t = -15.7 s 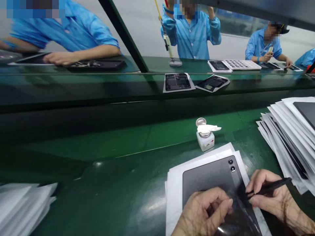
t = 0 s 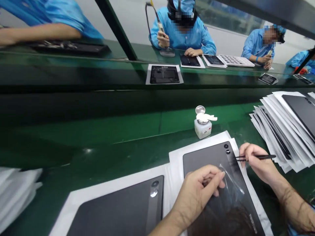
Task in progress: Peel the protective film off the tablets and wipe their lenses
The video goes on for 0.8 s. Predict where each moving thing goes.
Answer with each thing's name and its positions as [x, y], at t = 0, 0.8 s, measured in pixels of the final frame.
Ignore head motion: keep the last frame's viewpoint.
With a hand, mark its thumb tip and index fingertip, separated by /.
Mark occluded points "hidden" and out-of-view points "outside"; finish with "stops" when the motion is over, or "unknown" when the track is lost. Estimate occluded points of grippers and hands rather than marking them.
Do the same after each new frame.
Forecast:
right hand: [249, 155]/[247, 161] [244, 177]/[249, 173]

